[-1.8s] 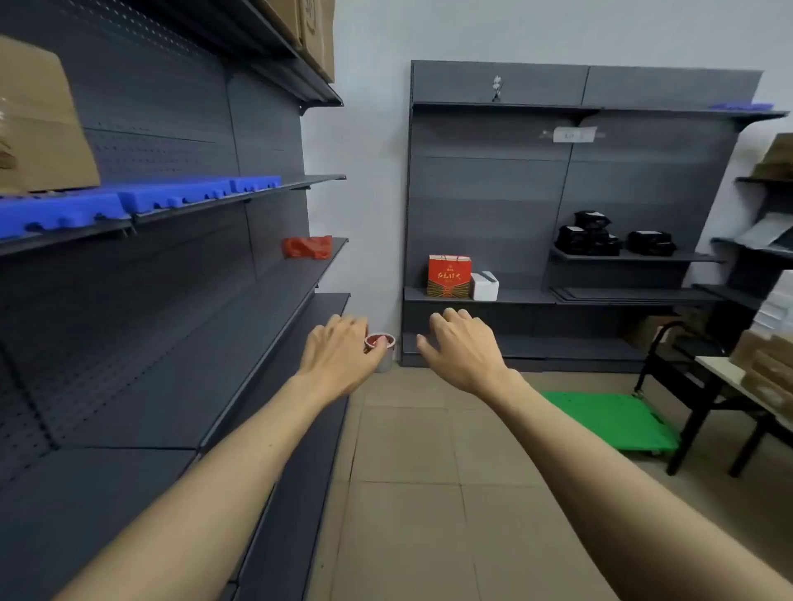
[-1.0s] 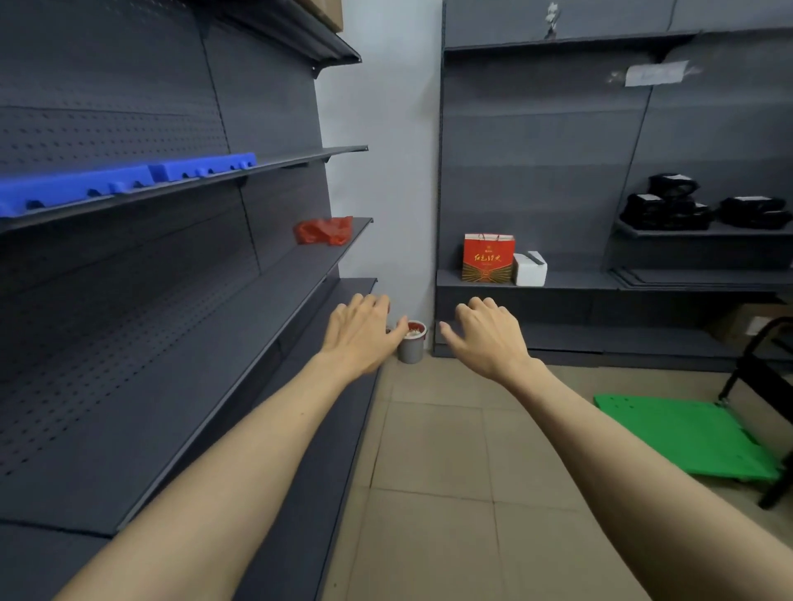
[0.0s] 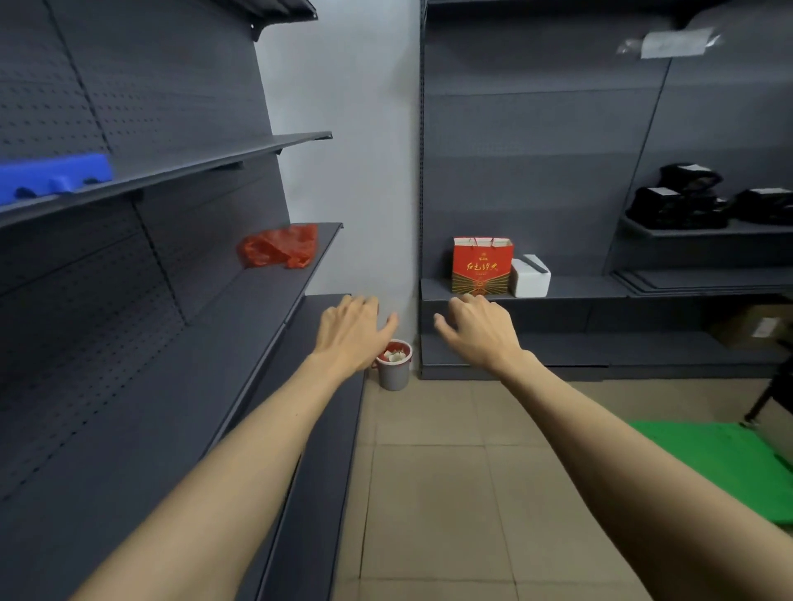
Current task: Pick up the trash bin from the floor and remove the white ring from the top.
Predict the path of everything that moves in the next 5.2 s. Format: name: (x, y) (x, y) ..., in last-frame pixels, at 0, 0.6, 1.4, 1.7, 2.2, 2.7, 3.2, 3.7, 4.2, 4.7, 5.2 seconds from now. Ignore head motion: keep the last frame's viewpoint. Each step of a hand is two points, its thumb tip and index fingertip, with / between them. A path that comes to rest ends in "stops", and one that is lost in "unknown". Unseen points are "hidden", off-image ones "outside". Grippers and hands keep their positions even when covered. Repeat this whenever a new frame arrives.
white plastic ring: (394, 353) (394, 353) (394, 353) (394, 353) (394, 353) (394, 353) (394, 353) (393, 353) (393, 347) (433, 354) (446, 396)
left hand: (391, 311)/(369, 317) (415, 251)/(399, 258) (395, 233)/(386, 236) (390, 238)/(382, 241) (392, 250)/(385, 253) (389, 279)/(383, 282) (382, 330)/(378, 331) (377, 350)/(374, 348) (377, 343)/(375, 342) (419, 347)/(417, 344) (434, 388)/(433, 385)
right hand: (440, 311)/(458, 324) (448, 247)/(461, 254) (417, 231)/(427, 236) (408, 237)/(416, 240) (411, 249)/(417, 253) (411, 280)/(416, 283) (404, 328)/(409, 330) (407, 347)/(409, 346) (409, 340)/(410, 340) (453, 354)/(456, 354) (465, 397)/(468, 399)

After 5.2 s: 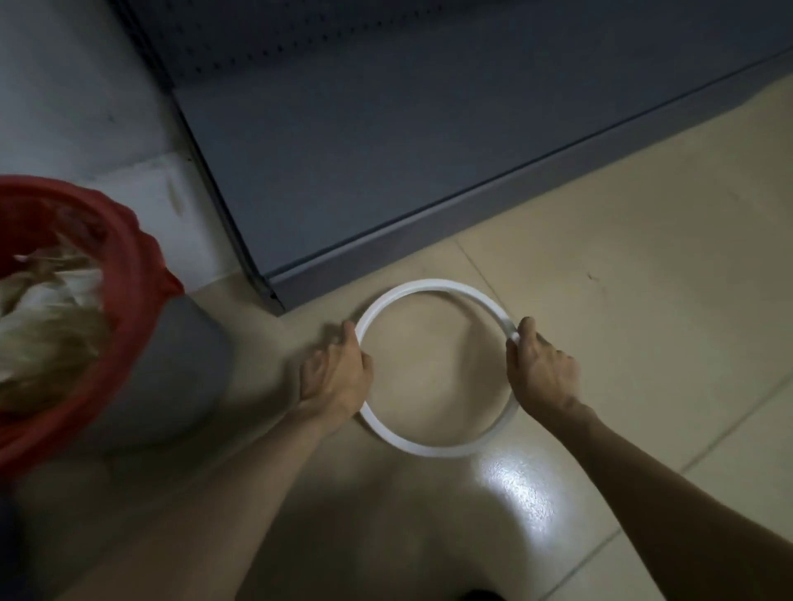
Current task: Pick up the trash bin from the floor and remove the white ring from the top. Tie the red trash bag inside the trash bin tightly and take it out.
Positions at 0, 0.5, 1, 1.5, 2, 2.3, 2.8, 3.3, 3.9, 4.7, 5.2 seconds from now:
white plastic ring: (437, 368) (429, 379) (417, 380) stops
filled red trash bag: (62, 316) (62, 316) (62, 316) (62, 316) (36, 326) (30, 326) (18, 327) (18, 332) outside outside outside
left hand: (363, 345)/(348, 325) (359, 343)/(337, 340) (231, 219)/(211, 254) outside outside outside outside outside outside outside outside
right hand: (513, 338)/(523, 339) (499, 352)/(517, 343) (368, 184)/(394, 210) (16, 208)/(135, 220) (109, 247)/(137, 248) (118, 255)/(136, 236) (133, 267)/(149, 217) (131, 250)/(136, 260) (91, 205)/(74, 212) (76, 214)/(128, 254) outside

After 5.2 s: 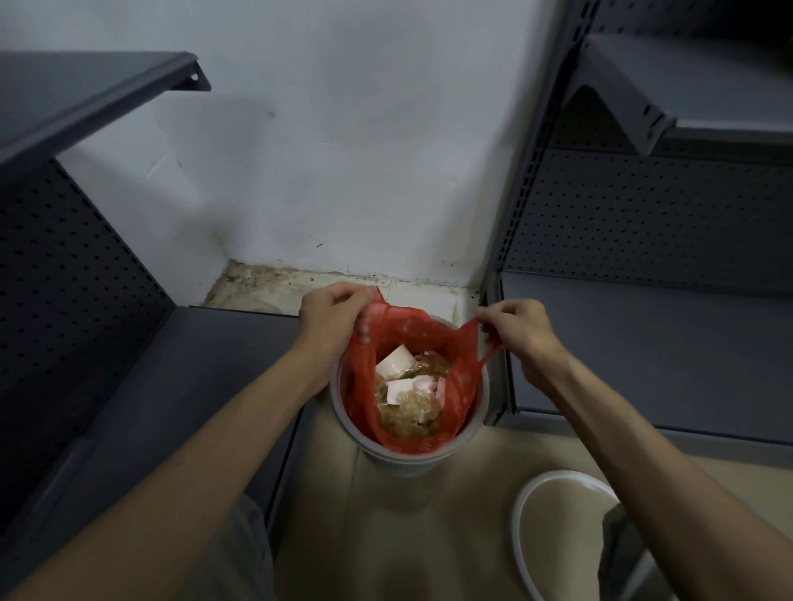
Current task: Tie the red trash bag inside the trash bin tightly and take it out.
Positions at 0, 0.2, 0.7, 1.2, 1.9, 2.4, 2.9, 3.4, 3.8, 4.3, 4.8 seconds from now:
filled red trash bag: (411, 378) (407, 380) (404, 391) (416, 386) (396, 399) (399, 399) (404, 398) (407, 404) (409, 406) (406, 409) (415, 410)
left hand: (370, 293)/(379, 299) (377, 285)/(382, 293) (445, 304)/(451, 302) (415, 362)/(418, 366) (386, 364)/(391, 376) (387, 360)/(391, 363) (346, 362)/(331, 374) (341, 367)/(330, 374) (407, 340)/(399, 340) (417, 342)/(412, 344) (414, 406)/(432, 378)
right hand: (474, 311)/(475, 329) (456, 302)/(456, 319) (407, 322)/(400, 305) (429, 308)/(414, 327) (406, 368)/(398, 367) (406, 366)/(395, 381) (467, 362)/(481, 390) (499, 367)/(509, 398) (411, 336)/(415, 345) (404, 368)/(407, 379) (420, 382)/(423, 394)

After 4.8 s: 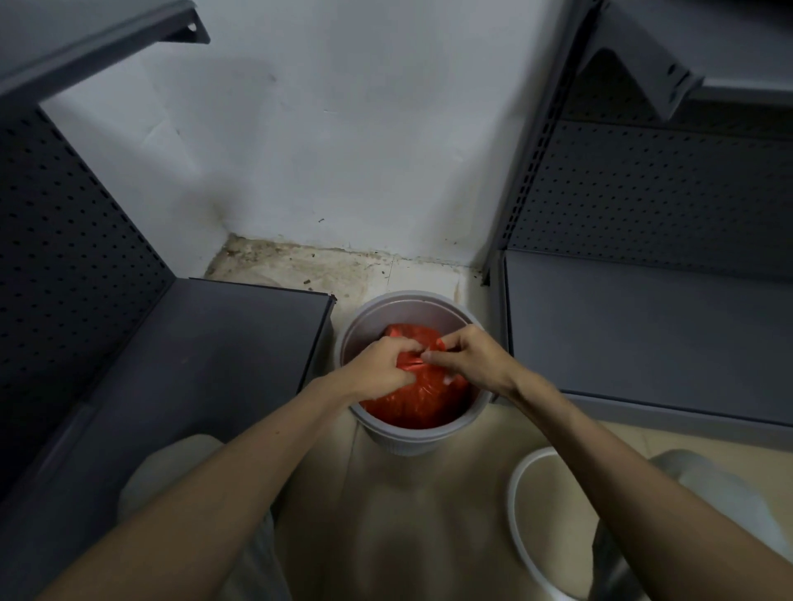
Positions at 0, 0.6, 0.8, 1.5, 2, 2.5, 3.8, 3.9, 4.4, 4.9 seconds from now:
filled red trash bag: (416, 382) (418, 387) (419, 389) (409, 401) (410, 396) (409, 394) (406, 398) (407, 393) (440, 325) hidden
left hand: (416, 378)/(434, 352) (427, 365)/(430, 360) (431, 362)/(429, 354) (424, 350)/(427, 348) (392, 351)/(389, 351) (357, 365)/(354, 370) (412, 370)/(410, 356) (413, 361)/(411, 349) (437, 259)/(427, 249) unknown
right hand: (423, 354)/(425, 367) (433, 364)/(424, 363) (438, 367)/(428, 361) (435, 367)/(426, 359) (449, 355)/(448, 374) (464, 364)/(474, 379) (422, 372)/(419, 360) (425, 363)/(424, 352) (464, 253)/(464, 250) unknown

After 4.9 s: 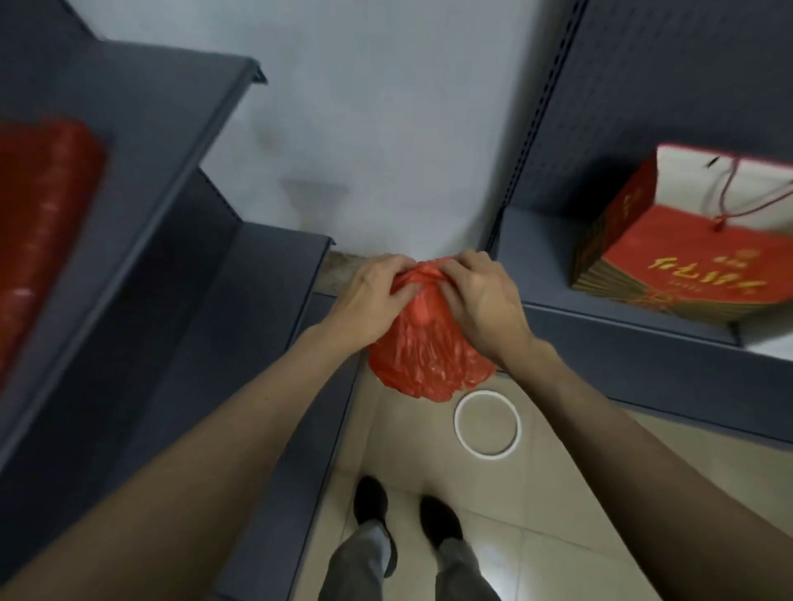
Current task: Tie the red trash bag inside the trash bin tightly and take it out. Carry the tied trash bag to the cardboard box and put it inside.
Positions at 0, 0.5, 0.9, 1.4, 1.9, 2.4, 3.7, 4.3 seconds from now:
filled red trash bag: (428, 337) (320, 385) hidden hidden hidden hidden hidden hidden
left hand: (417, 283)/(418, 268) (176, 247)/(181, 234) unknown
right hand: (439, 276)/(433, 263) (210, 202)/(196, 191) unknown

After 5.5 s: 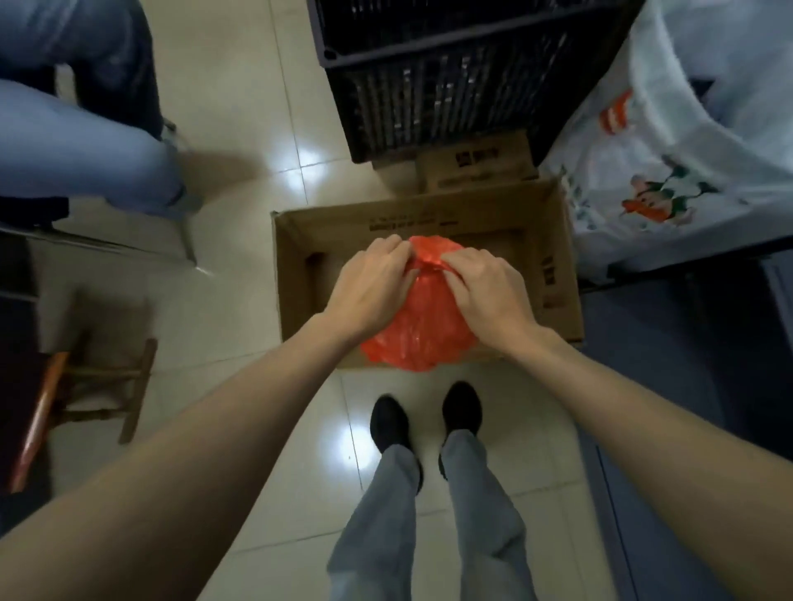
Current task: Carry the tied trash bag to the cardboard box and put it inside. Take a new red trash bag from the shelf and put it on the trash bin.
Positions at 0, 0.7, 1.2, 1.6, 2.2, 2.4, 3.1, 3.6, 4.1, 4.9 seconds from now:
left hand: (417, 265)/(410, 259) (450, 210)/(445, 203) unknown
right hand: (447, 270)/(440, 261) (475, 203)/(477, 211) unknown

